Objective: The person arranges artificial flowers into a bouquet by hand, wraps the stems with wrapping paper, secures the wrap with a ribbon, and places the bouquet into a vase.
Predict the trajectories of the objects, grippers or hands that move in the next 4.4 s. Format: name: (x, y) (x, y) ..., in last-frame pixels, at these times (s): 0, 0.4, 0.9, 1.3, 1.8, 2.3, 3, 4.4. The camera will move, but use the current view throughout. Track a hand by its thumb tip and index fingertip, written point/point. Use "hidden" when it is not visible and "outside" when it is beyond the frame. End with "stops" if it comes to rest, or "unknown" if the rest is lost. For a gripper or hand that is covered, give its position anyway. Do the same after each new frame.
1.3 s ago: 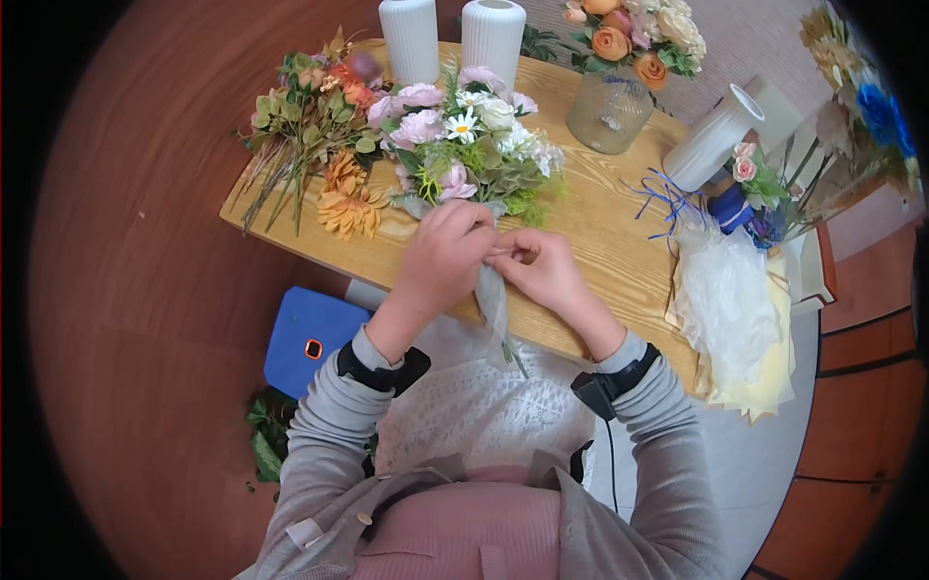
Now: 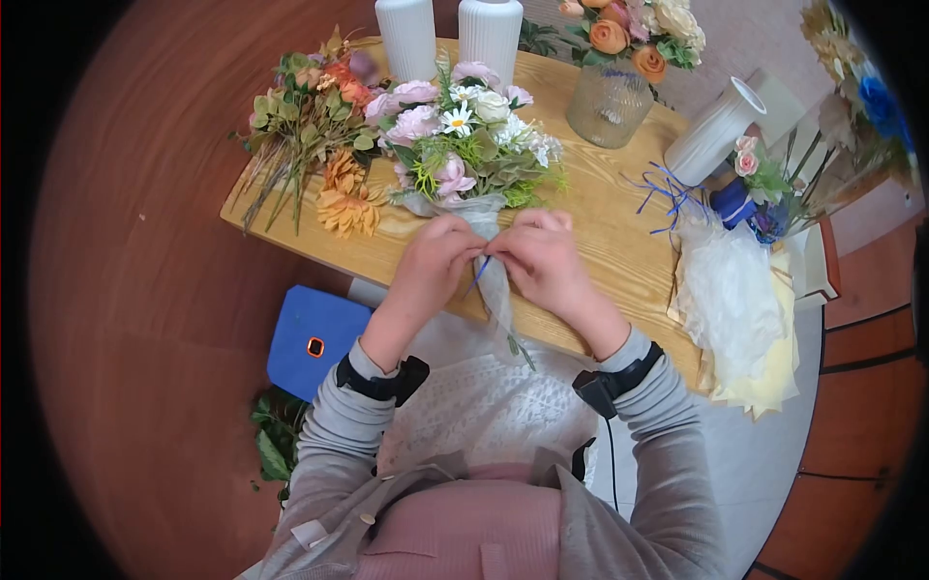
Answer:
pink and white flower bouquet with wrapped stems: (464, 152) (464, 152) (464, 152) (464, 152) (464, 152) (446, 147) (518, 108) (795, 44)
left hand: (473, 251)/(480, 241) (469, 246)/(472, 240) (468, 243)/(472, 233) (472, 249)/(476, 240) (453, 257)/(445, 251) (482, 285)/(457, 261) (488, 289)/(486, 274) (746, 102)/(745, 86)
right hand: (505, 258)/(497, 250) (502, 264)/(493, 251) (497, 248)/(500, 246) (501, 245)/(501, 244) (506, 245)/(508, 246) (445, 232)/(441, 230) (576, 286)/(550, 262) (790, 106)/(782, 98)

